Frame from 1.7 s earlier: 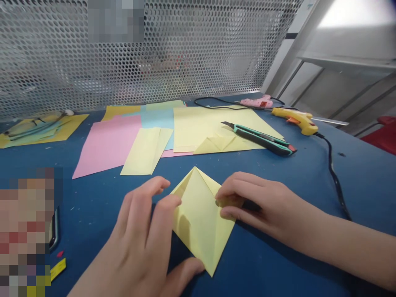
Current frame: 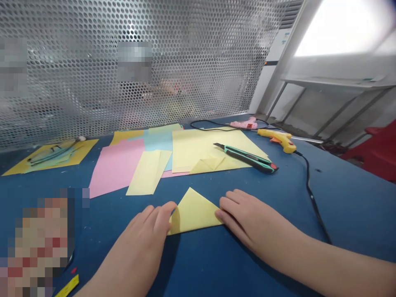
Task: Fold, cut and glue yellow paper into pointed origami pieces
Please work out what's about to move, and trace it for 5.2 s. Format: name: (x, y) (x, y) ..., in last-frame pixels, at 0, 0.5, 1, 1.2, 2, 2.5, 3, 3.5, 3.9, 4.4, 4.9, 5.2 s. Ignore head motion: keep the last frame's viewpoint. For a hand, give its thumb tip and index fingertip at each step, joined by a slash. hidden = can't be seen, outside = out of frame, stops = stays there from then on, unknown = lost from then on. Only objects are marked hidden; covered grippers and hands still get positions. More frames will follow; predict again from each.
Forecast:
folded yellow origami paper: (193, 213) (195, 212) (193, 211) (191, 210) (196, 213) (191, 210) (196, 215) (195, 215) (197, 221) (199, 246) (201, 247) (202, 243)
left hand: (153, 227)/(172, 212) (146, 229)/(183, 212) (169, 255)/(195, 230) (190, 274)/(204, 236) (192, 268)/(206, 236) (196, 278)/(199, 231) (192, 273)/(197, 223) (179, 236)/(186, 236) (181, 232)/(187, 212) (184, 234)/(191, 218) (186, 231)/(193, 218) (203, 248)/(196, 217)
right hand: (219, 209)/(228, 224) (214, 207)/(225, 220) (217, 206)/(221, 213) (205, 223)/(196, 224) (236, 246)/(226, 231) (218, 212)/(200, 203) (216, 220)/(190, 197) (212, 214)/(207, 209) (212, 212)/(209, 213) (213, 224)/(214, 232) (207, 237)/(204, 226) (206, 256)/(206, 231)

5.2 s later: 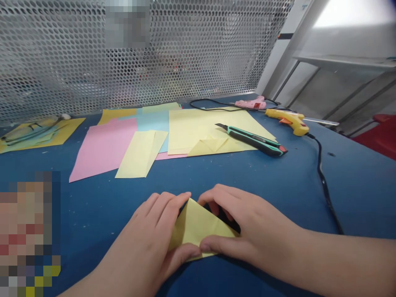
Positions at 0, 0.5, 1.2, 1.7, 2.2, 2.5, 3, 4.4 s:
folded yellow origami paper: (198, 229) (198, 227) (197, 226) (197, 225) (197, 222) stops
left hand: (199, 235)/(192, 202) (165, 223)/(195, 214) (160, 221)/(187, 223) (154, 227)/(190, 206) (167, 249)/(191, 240) (160, 247)/(191, 236) (158, 239)/(187, 229) (174, 266)/(195, 243)
right hand: (202, 241)/(203, 216) (207, 212)/(207, 215) (211, 209)/(195, 214) (208, 208)/(198, 213) (209, 217)/(215, 230) (212, 213)/(204, 221) (212, 203)/(209, 209) (215, 218)/(219, 225)

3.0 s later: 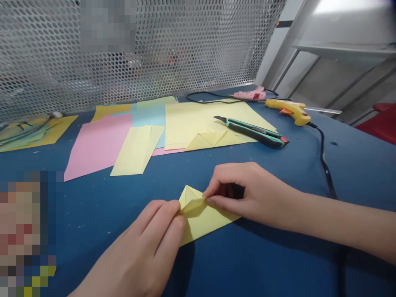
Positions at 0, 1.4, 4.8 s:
folded yellow origami paper: (198, 217) (196, 215) (193, 202)
yellow hot glue gun: (290, 111) (290, 111) (286, 73)
left hand: (155, 237)/(186, 225) (171, 266)/(195, 240) (175, 218)/(186, 194)
right hand: (211, 198)/(208, 204) (214, 214)/(219, 220) (269, 100)/(274, 92)

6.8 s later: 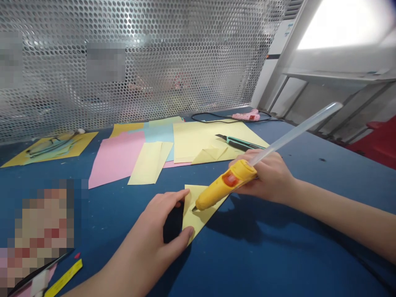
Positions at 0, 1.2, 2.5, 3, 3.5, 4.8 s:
yellow hot glue gun: (228, 183) (251, 179) (245, 165) (246, 161) (251, 168) (244, 177)
right hand: (230, 176)/(231, 173) (242, 180)/(249, 168) (241, 161)/(250, 159) (242, 157)/(254, 159) (242, 172)/(252, 161) (239, 179)/(245, 168)

